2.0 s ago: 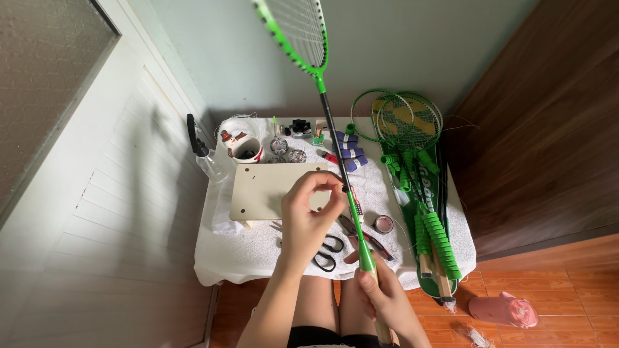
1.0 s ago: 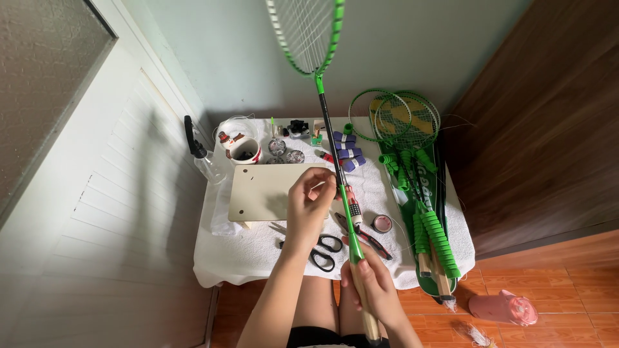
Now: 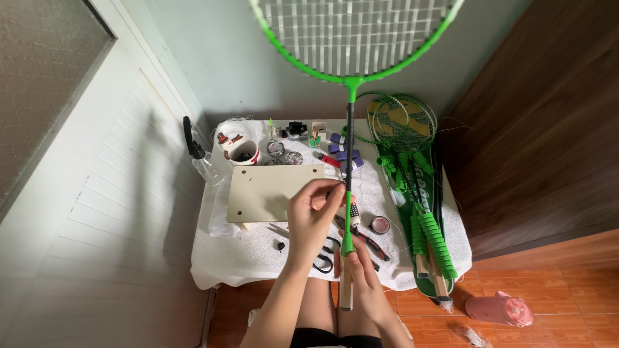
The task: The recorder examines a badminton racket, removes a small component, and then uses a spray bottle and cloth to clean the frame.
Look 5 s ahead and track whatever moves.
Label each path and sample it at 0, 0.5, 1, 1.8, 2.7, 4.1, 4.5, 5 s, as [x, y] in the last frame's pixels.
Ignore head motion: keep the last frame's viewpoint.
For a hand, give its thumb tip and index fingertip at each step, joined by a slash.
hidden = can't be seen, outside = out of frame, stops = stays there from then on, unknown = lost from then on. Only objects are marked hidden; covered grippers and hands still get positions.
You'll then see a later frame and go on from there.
green and white badminton racket with bare wooden handle: [350, 116] [319, 115] [341, 104] [323, 113] [313, 122] [318, 121] [319, 120] [323, 125]
strip of black tape: [346, 187] [332, 183] [335, 190] [328, 189] [321, 192] [326, 193] [328, 202] [325, 202]
left hand: [341, 189]/[342, 184] [323, 182]/[329, 177] [333, 200]/[337, 194] [332, 200]/[326, 174] [326, 196]/[324, 188] [319, 196]/[325, 182] [340, 215]/[337, 187] [333, 204]/[333, 198]
right hand: [351, 253]/[340, 234] [361, 261]/[347, 253] [380, 255]/[358, 241] [372, 260]/[357, 251] [337, 276]/[343, 244] [377, 259]/[346, 257] [375, 258]/[343, 257] [369, 260]/[345, 257]

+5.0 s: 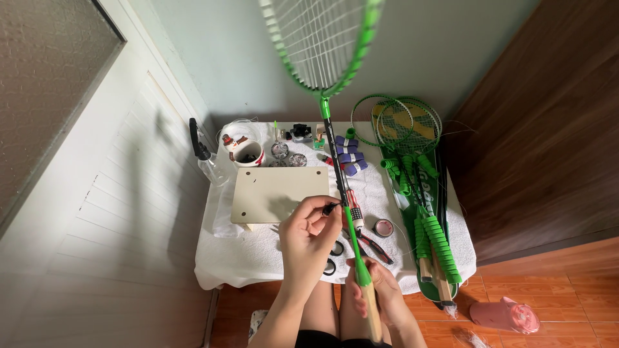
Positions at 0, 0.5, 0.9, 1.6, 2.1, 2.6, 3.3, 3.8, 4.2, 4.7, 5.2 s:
green and white badminton racket with bare wooden handle: [329, 130] [328, 132] [347, 126] [323, 131] [333, 132] [340, 131] [343, 131] [336, 134] [343, 127] [353, 127] [319, 142]
strip of black tape: [331, 208] [331, 206] [348, 212] [340, 200] [344, 204] [351, 200] [346, 200] [341, 195] [345, 192] [346, 200] [324, 214]
left hand: [339, 211]/[339, 204] [335, 206]/[338, 203] [353, 225]/[348, 195] [341, 213]/[333, 199] [338, 204]/[341, 202] [346, 208]/[353, 201] [339, 199]/[344, 201] [333, 192]/[338, 197] [332, 198]/[341, 189] [334, 219]/[338, 195] [336, 219]/[320, 214]
right hand: [374, 267]/[349, 263] [397, 276]/[354, 269] [390, 279]/[360, 262] [374, 282]/[352, 262] [386, 282]/[358, 272] [387, 279]/[358, 271] [369, 269]/[348, 272] [376, 272]/[361, 273] [384, 257]/[359, 265] [389, 265]/[364, 268] [381, 274]/[354, 279]

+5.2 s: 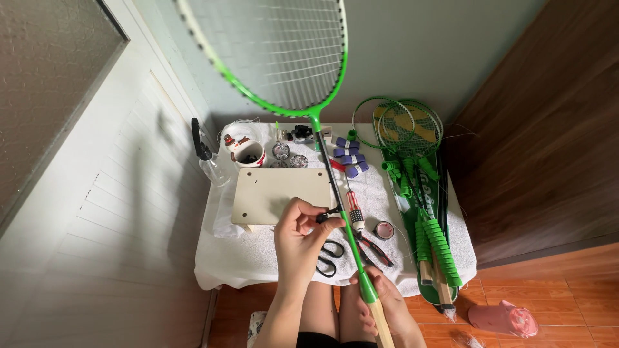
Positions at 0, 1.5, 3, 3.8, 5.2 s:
green and white badminton racket with bare wooden handle: [321, 143] [320, 148] [327, 142] [325, 146] [327, 156]
left hand: [338, 220]/[322, 215] [335, 214]/[337, 205] [331, 210]/[332, 185] [325, 221]/[338, 208] [339, 214]/[332, 202]
right hand: [382, 275]/[355, 280] [370, 272]/[346, 261] [379, 272]/[358, 269] [376, 276]/[357, 274] [352, 260]/[351, 248]

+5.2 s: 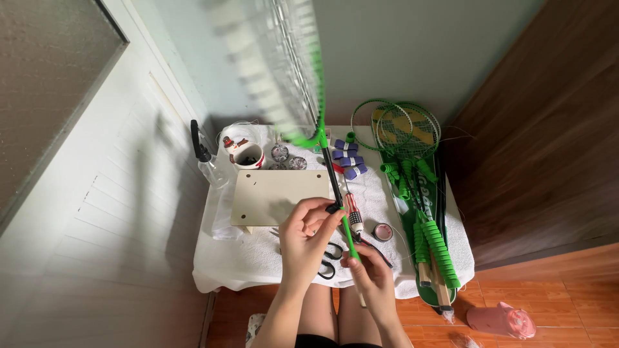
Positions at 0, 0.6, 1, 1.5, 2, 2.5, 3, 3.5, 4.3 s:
green and white badminton racket with bare wooden handle: [327, 158] [324, 148] [349, 139] [335, 148] [341, 145] [324, 151] [328, 150] [322, 157] [330, 148]
strip of black tape: [334, 207] [328, 196] [341, 194] [340, 201] [349, 203] [336, 200] [337, 202] [330, 205] [335, 198]
left hand: [339, 215]/[332, 203] [322, 191]/[322, 192] [334, 198]/[335, 194] [350, 213]/[336, 186] [349, 219]/[344, 195] [338, 208]/[334, 198] [329, 202]/[328, 200] [338, 209]/[333, 202] [341, 208]/[333, 181]
right hand: [351, 261]/[350, 249] [355, 265]/[336, 263] [365, 275]/[360, 260] [365, 282]/[358, 265] [360, 277]/[358, 257] [366, 261]/[355, 245] [373, 266]/[356, 254] [354, 286]/[355, 262] [368, 276]/[359, 254]

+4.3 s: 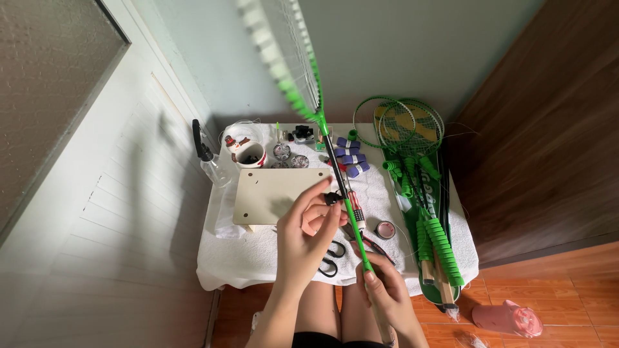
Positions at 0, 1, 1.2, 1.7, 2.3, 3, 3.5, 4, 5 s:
green and white badminton racket with bare wooden handle: [330, 147] [313, 154] [314, 157] [322, 154] [314, 153] [325, 155] [312, 153] [361, 133] [334, 152]
strip of black tape: [333, 198] [321, 207] [323, 209] [337, 204] [330, 199] [334, 205] [319, 201] [346, 190] [333, 202]
left hand: [339, 208]/[331, 182] [334, 210]/[325, 200] [335, 215]/[328, 204] [331, 207]/[334, 200] [331, 202]/[326, 204] [330, 205]/[330, 205] [316, 198]/[318, 201] [326, 210]/[333, 186] [339, 211]/[331, 206]
right hand: [368, 276]/[359, 254] [362, 274]/[361, 256] [367, 279]/[362, 261] [369, 282]/[358, 263] [362, 280]/[353, 261] [365, 306]/[362, 268] [366, 280]/[353, 274] [382, 272]/[372, 260] [376, 285]/[367, 272]

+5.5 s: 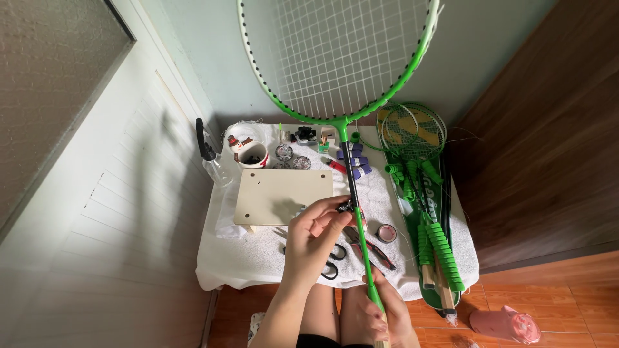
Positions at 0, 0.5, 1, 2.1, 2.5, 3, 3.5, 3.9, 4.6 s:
green and white badminton racket with bare wooden handle: [346, 153] [336, 154] [321, 156] [325, 163] [353, 152] [331, 158] [331, 158] [324, 152] [333, 151]
strip of black tape: [346, 206] [336, 204] [325, 202] [324, 200] [345, 203] [333, 200] [335, 199] [328, 192] [335, 184]
left hand: [348, 219]/[349, 199] [343, 211]/[333, 203] [336, 203]/[329, 198] [321, 201]/[327, 195] [337, 209]/[343, 203] [341, 207]/[328, 187] [339, 208]/[334, 199] [335, 197]/[324, 194] [328, 183]/[328, 181]
right hand: [381, 285]/[372, 278] [354, 277]/[343, 263] [363, 269]/[355, 253] [375, 281]/[354, 275] [391, 289]/[362, 272] [382, 276]/[352, 268] [367, 288]/[350, 266] [352, 267]/[352, 267] [352, 275]/[356, 263]

